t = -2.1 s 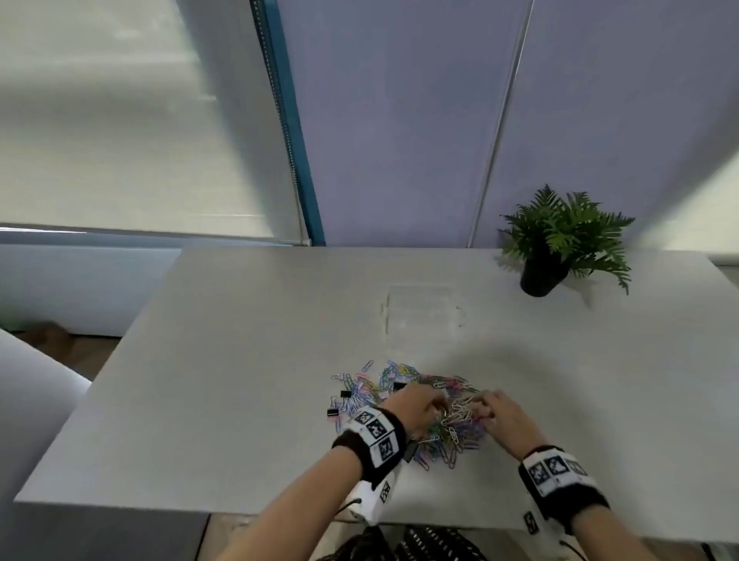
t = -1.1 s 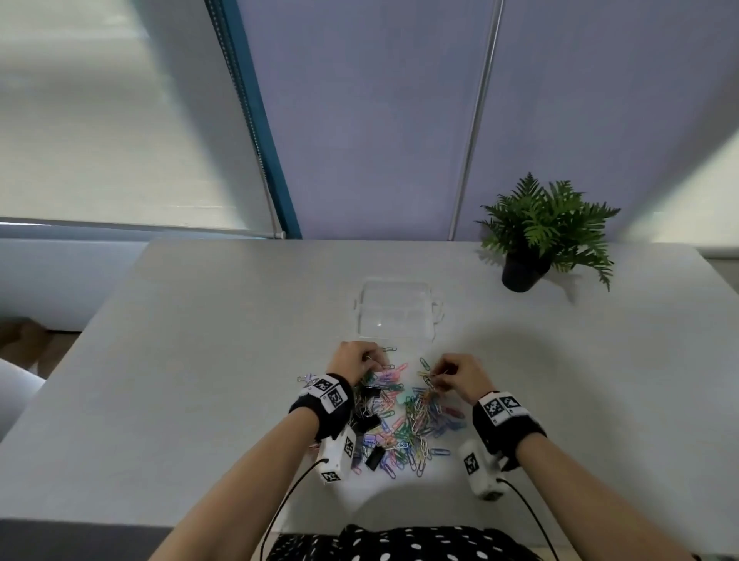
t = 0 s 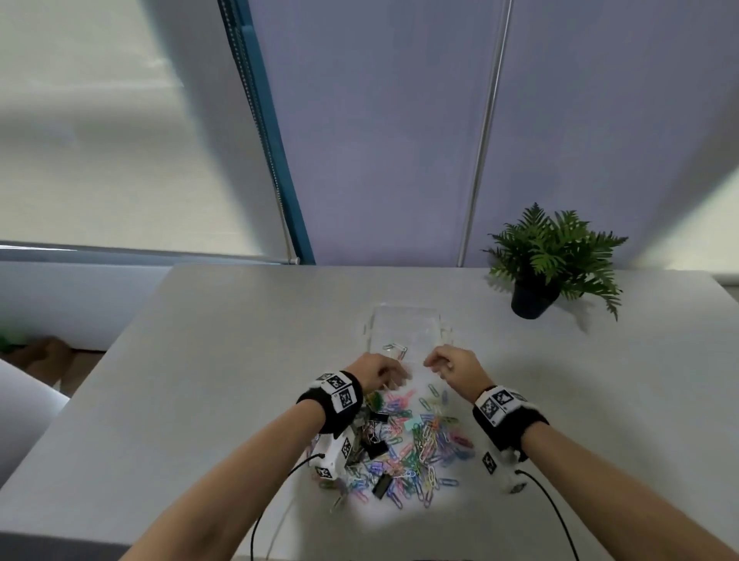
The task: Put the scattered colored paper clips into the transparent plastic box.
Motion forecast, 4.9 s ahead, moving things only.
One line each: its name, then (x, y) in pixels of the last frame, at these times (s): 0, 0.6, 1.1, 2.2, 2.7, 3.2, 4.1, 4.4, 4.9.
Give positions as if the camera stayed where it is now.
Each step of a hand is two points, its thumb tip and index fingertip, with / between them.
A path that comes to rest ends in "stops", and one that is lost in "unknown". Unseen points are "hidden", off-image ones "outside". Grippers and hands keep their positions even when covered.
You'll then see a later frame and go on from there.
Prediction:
pile of colored paper clips: (400, 449) (384, 441) (378, 436) (391, 451) (374, 435) (377, 435) (395, 450) (395, 450) (378, 428)
left hand: (386, 373)/(402, 373) (401, 420)/(406, 411) (422, 434)/(424, 422) (384, 345)/(392, 335) (433, 449)/(439, 413) (428, 426)/(430, 421) (391, 340)/(397, 337) (402, 373)/(416, 377) (437, 444)/(436, 406)
right hand: (445, 367)/(427, 368) (440, 421)/(440, 417) (453, 409)/(449, 401) (438, 352)/(428, 341) (452, 442)/(453, 416) (459, 423)/(455, 420) (433, 346)/(429, 343) (458, 362)/(447, 356) (456, 443)/(450, 408)

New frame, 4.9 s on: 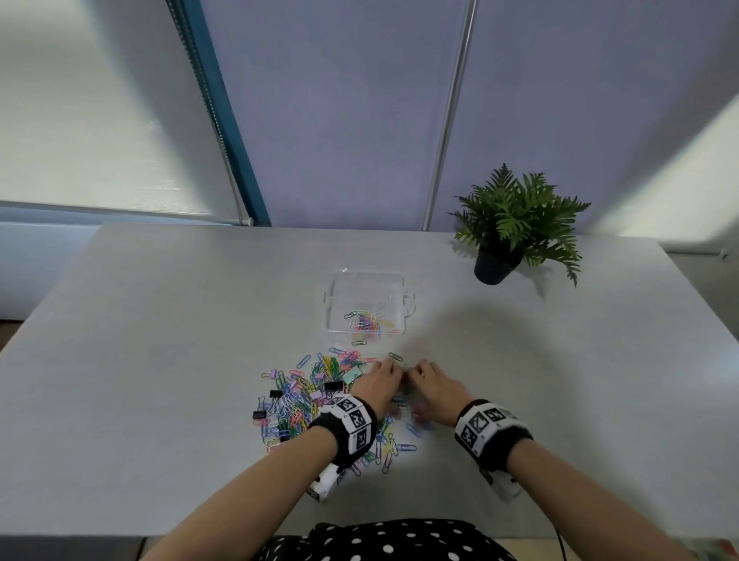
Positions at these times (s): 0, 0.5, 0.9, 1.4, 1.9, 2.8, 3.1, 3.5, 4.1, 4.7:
left hand: (396, 412)/(396, 374) (386, 382)/(387, 379) (358, 310)/(359, 311) (342, 313)/(350, 308) (366, 367)/(376, 365) (381, 396)/(385, 395) (380, 349)/(382, 347) (356, 290)/(353, 302) (368, 376)/(381, 364) (379, 408)/(381, 404)
right hand: (415, 409)/(410, 375) (418, 391)/(416, 388) (406, 362)/(409, 357) (397, 323)/(401, 318) (397, 325)/(389, 320) (409, 395)/(408, 391) (412, 388)/(415, 382) (399, 315)/(399, 316) (414, 383)/(408, 368) (412, 420)/(412, 411)

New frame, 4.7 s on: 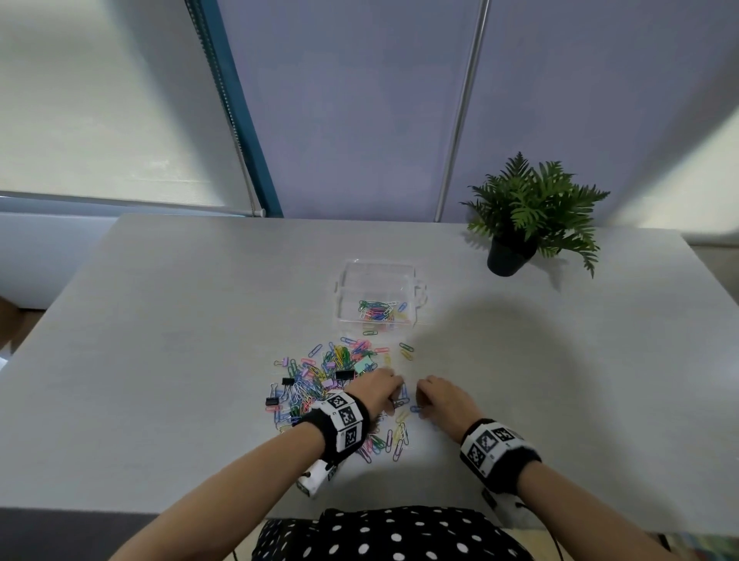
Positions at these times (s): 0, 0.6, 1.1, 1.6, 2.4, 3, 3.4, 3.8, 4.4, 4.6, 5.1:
small bunch of blue paper clips: hidden hidden hidden hidden (391, 357) (404, 299) hidden hidden hidden hidden hidden
left hand: (390, 397)/(392, 393) (389, 354)/(386, 351) (357, 296)/(358, 293) (353, 343)/(356, 335) (363, 350)/(363, 345) (348, 309)/(359, 306) (377, 375)/(393, 369) (358, 348)/(359, 328) (386, 382)/(388, 383) (382, 381)/(387, 377) (371, 304)/(370, 300)
right hand: (423, 410)/(423, 401) (422, 393)/(424, 389) (396, 304)/(397, 301) (385, 344)/(363, 331) (398, 366)/(398, 360) (404, 313)/(408, 307) (410, 311)/(403, 308) (409, 374)/(404, 340) (407, 401)/(403, 392) (410, 397)/(406, 394) (412, 360)/(414, 355)

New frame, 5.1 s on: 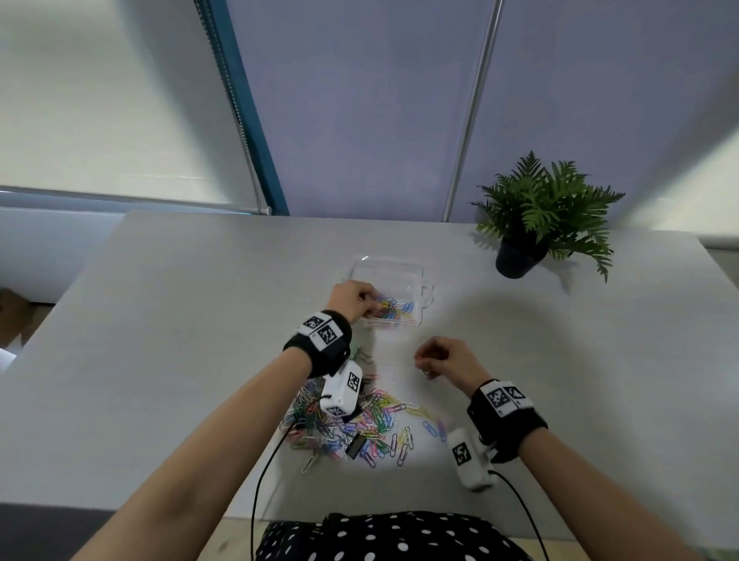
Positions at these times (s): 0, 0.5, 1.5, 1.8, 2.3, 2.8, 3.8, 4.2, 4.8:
left hand: (377, 305)/(376, 301) (356, 325)/(371, 321) (397, 394)/(397, 393) (397, 392)/(398, 389) (371, 322)/(371, 318) (370, 299)/(366, 293) (373, 418)/(383, 376) (383, 393)/(386, 386) (372, 375)/(373, 374)
right hand: (418, 363)/(420, 358) (409, 306)/(412, 301) (426, 420)/(424, 394) (414, 415)/(419, 398) (417, 407)/(415, 405) (418, 406)/(413, 406) (396, 357)/(388, 351) (394, 430)/(392, 396) (411, 396)/(414, 393)

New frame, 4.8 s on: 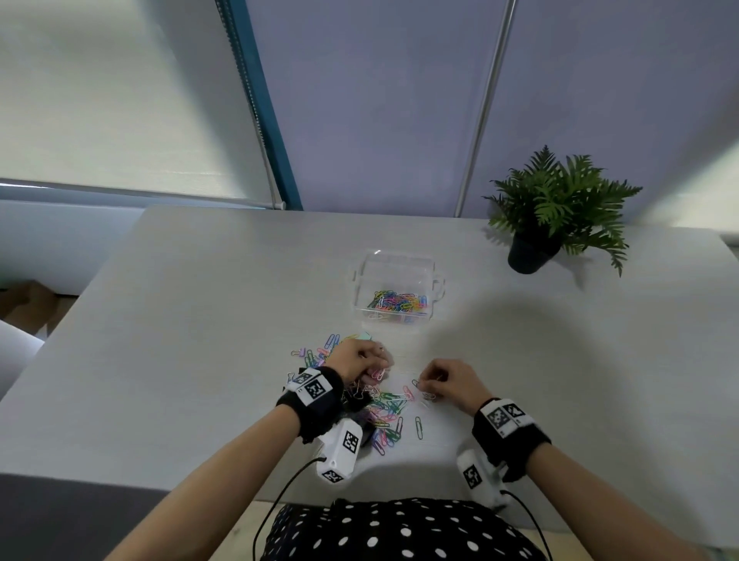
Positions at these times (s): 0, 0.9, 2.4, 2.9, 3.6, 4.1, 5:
small bunch of green and blue paper clips: hidden hidden hidden hidden hidden (391, 406) (425, 328)
left hand: (383, 365)/(384, 364) (371, 295)/(375, 294) (396, 385)/(387, 380) (375, 291)/(371, 289) (381, 382)/(386, 384) (377, 383)/(383, 376) (378, 309)/(380, 303)
right hand: (421, 387)/(424, 384) (418, 291)/(421, 288) (412, 397)/(417, 393) (419, 287)/(426, 284) (421, 391)/(418, 370) (386, 421)/(387, 378) (428, 336)/(430, 333)

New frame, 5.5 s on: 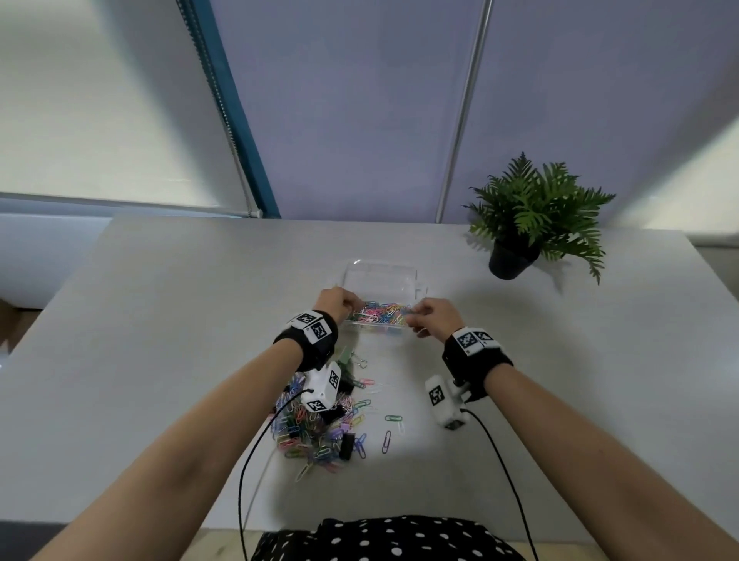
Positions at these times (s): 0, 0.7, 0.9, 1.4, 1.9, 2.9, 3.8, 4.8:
left hand: (344, 306)/(359, 306) (367, 428)/(363, 407) (361, 429)/(367, 389) (349, 400)/(359, 384) (364, 424)/(364, 382) (361, 397)/(361, 394) (353, 306)/(365, 302) (389, 428)/(380, 381)
right hand: (406, 321)/(413, 318) (397, 443)/(392, 405) (384, 445)/(379, 401) (370, 404)/(368, 387) (386, 397)/(391, 387) (395, 414)/(376, 380) (387, 394)/(388, 392) (356, 368)/(340, 357)

